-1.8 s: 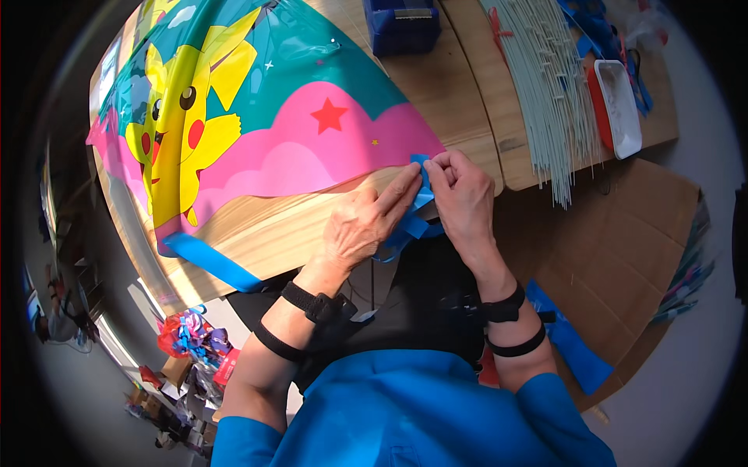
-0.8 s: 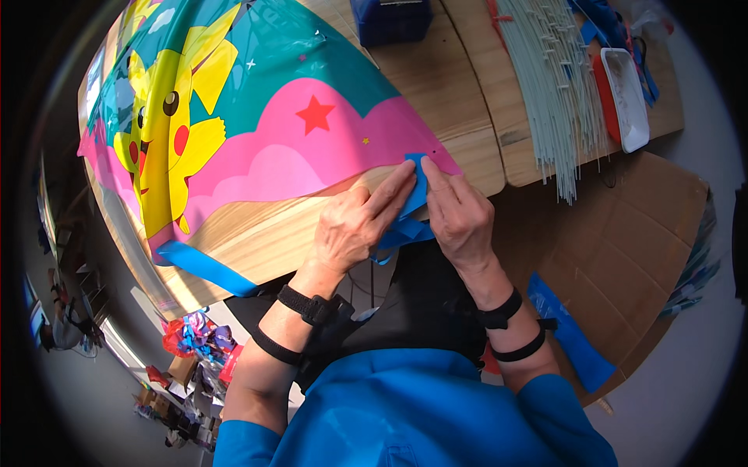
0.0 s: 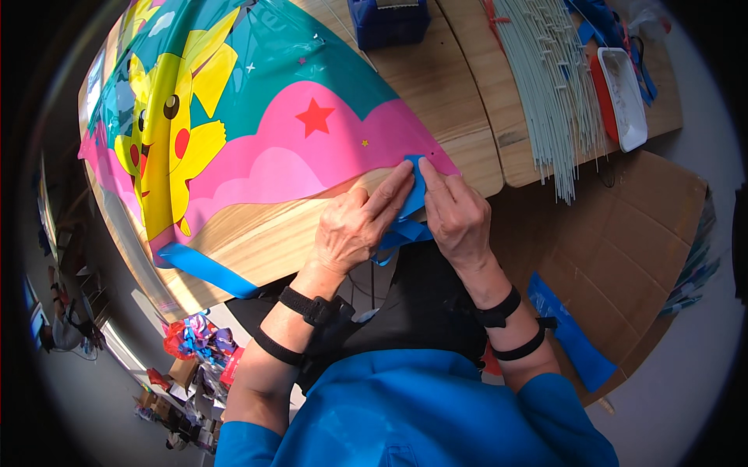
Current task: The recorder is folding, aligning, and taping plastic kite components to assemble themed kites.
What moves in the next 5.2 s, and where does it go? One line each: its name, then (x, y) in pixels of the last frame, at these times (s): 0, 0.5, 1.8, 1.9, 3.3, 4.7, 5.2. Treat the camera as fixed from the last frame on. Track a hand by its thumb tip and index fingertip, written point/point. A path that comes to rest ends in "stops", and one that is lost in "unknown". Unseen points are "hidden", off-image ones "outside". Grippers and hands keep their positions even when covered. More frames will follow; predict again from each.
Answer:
small piece of clear tape: hidden hidden outside outside (434, 91) (416, 144) (415, 146)
left hand: (383, 205)/(407, 175) (382, 204)/(408, 176) (398, 208)/(414, 171) (398, 208)/(415, 171) (398, 212)/(415, 169) (395, 215)/(411, 171) (399, 208)/(412, 172)
right hand: (431, 186)/(426, 160) (431, 185)/(426, 159) outside/(414, 10) outside/(414, 11) (461, 96)/(439, 99) (437, 155)/(418, 150) (437, 155)/(420, 149)

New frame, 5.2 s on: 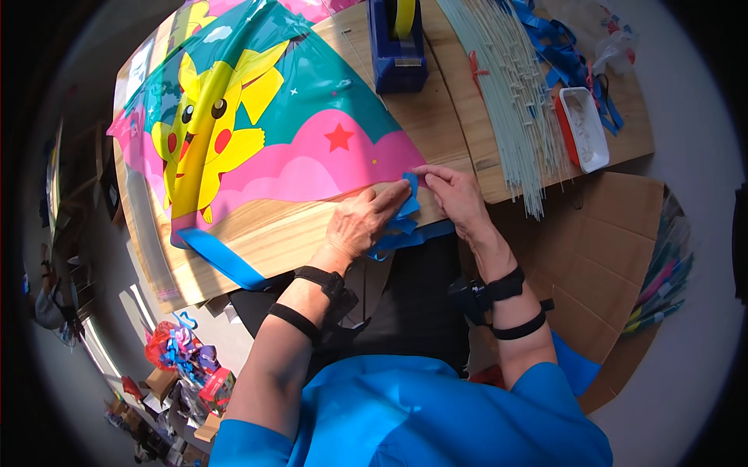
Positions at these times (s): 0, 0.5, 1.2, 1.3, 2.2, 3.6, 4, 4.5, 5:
pink and teal Pikachu kite: (236, 121) (236, 121) (236, 121) (236, 121) (236, 121) (233, 124) (226, 112) (250, 191) (299, 151)
blue plastic tail ribbon: (404, 217) (405, 217) (404, 218) (404, 218) (405, 220) (406, 215) (416, 228) hidden hidden
blue plastic tail ribbon: hidden hidden hidden hidden hidden hidden (307, 253) (232, 315) (231, 282)
small piece of clear tape: (411, 170) (439, 155) (413, 170) (413, 170) (414, 167) hidden hidden hidden hidden
left hand: (395, 222)/(408, 191) (395, 222)/(408, 191) (398, 225)/(410, 189) (397, 225)/(410, 189) (396, 225)/(410, 189) (385, 213)/(411, 188) (311, 264)/(320, 239) (231, 315)/(245, 303) (223, 284)/(202, 259)
right hand: (428, 178)/(415, 174) (450, 154)/(441, 155) (416, 168)/(418, 167) (415, 168)/(418, 167) (422, 163)/(431, 158) (413, 170)/(437, 163) (427, 159)/(440, 153) (427, 99)/(415, 58) (341, 208)/(334, 176)

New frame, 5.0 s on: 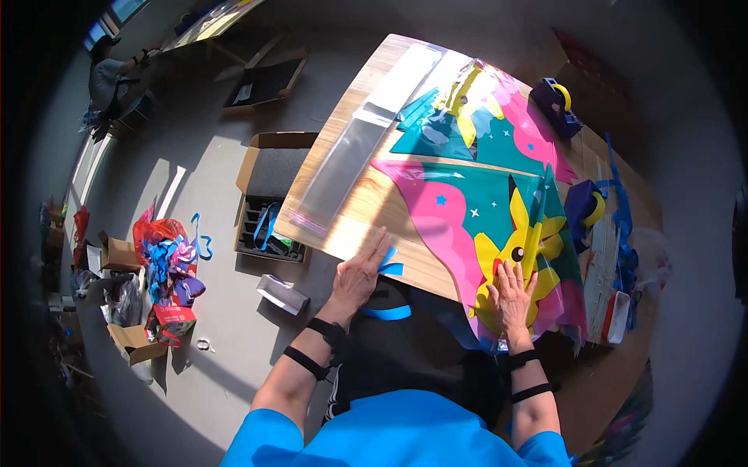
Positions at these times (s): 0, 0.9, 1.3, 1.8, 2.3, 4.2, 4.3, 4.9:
pink and teal Pikachu kite: (514, 239) (522, 255) (519, 260) stops
blue plastic tail ribbon: (389, 270) (437, 239) (443, 284) (425, 282) (418, 281) (396, 303) stops
left hand: (371, 265)/(388, 235) (414, 240)/(438, 220) (420, 289)/(440, 264) (433, 291)/(430, 285) (412, 291)/(415, 294) (389, 286)/(400, 288) (387, 285)/(399, 287) (385, 284)/(402, 296)
right hand: (489, 285)/(501, 265) (514, 295)/(521, 281) (502, 269)/(504, 257) (428, 282)/(432, 282) (423, 280)/(421, 288) (414, 291)/(414, 287) (414, 291)/(415, 288) (405, 293)/(408, 290)

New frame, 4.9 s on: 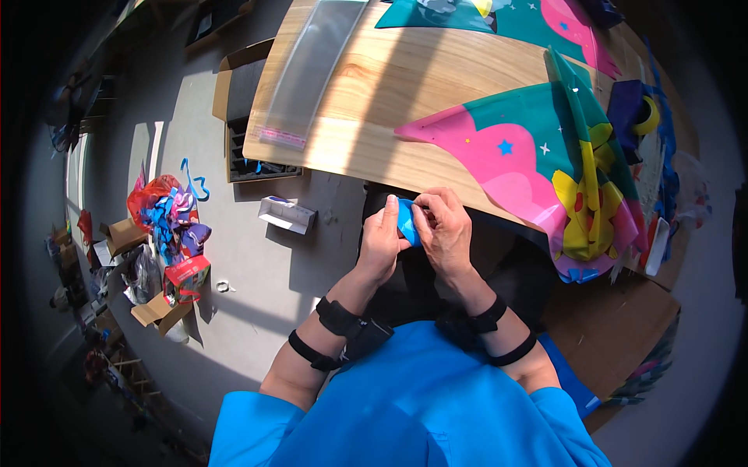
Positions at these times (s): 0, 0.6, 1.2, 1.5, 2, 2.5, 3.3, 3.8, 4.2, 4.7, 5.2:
blue plastic tail ribbon: (407, 222) (403, 216) (422, 220) (409, 217) (400, 207) (399, 211) (355, 196) (410, 203) (417, 195) (420, 190) (420, 188)
left hand: (391, 196)/(415, 209) (389, 196)/(413, 198) (359, 185)/(383, 191) (373, 163)/(404, 175) (373, 176)/(415, 181) (387, 193)/(416, 180) (194, 160)/(216, 143) (383, 174)/(394, 151) (411, 175)/(437, 156) (406, 175)/(427, 157) (406, 172)/(430, 151)
right hand: (418, 207)/(421, 203) (415, 206)/(415, 198) (441, 187)/(443, 186) (423, 189)/(424, 188) (411, 196)/(410, 200) (409, 204)/(411, 203) (477, 211)/(468, 211) (442, 150)/(445, 154) (439, 141)/(444, 146) (438, 140)/(444, 148) (440, 160)/(445, 152)

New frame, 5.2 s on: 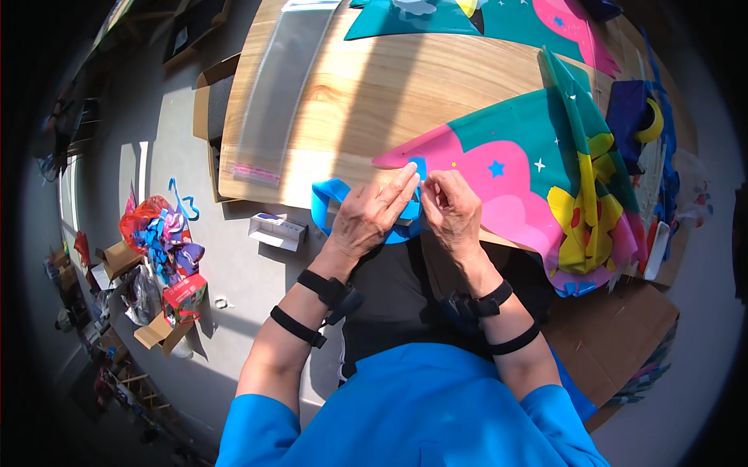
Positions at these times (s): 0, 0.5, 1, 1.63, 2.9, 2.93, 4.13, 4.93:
blue plastic tail ribbon: (406, 216) (402, 215) (403, 214) (404, 212) (401, 208) (402, 207) (388, 207) (390, 206)
left hand: (390, 200)/(414, 176) (387, 200)/(411, 175) (386, 200)/(412, 171) (386, 201)/(415, 174) (382, 199)/(415, 171) (382, 199)/(414, 171) (365, 197)/(406, 172) (371, 196)/(407, 174)
right hand: (426, 185)/(430, 177) (425, 192)/(420, 168) (423, 192)/(421, 166) (424, 183)/(427, 157) (420, 181)/(419, 162) (420, 182)/(419, 163) (623, 142)/(619, 148) (628, 164)/(623, 163)

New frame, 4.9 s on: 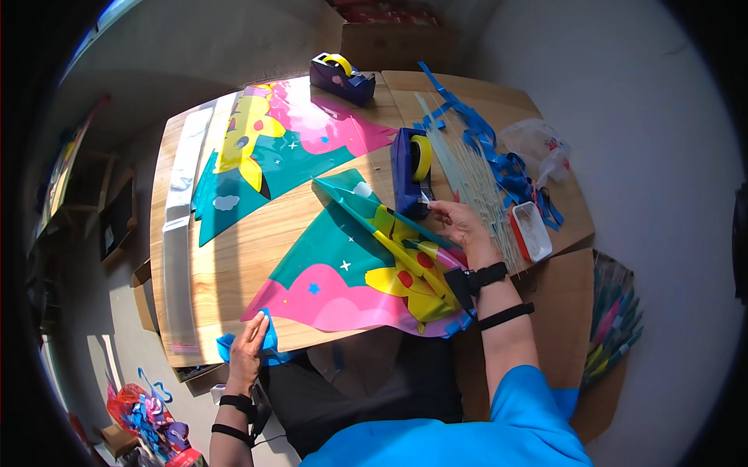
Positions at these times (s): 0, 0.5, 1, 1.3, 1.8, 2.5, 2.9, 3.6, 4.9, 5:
small piece of clear tape: (424, 200) (425, 202) (426, 204) (425, 205) (472, 186) (270, 300) stops
right hand: (431, 202)/(430, 203) (437, 208)/(435, 212) (430, 204)/(434, 209) (427, 205)/(433, 209) (466, 194)/(465, 192) (286, 301)/(273, 302) (286, 305)/(275, 300) (289, 308)/(276, 301) (273, 294)/(279, 293) (272, 295)/(278, 293)

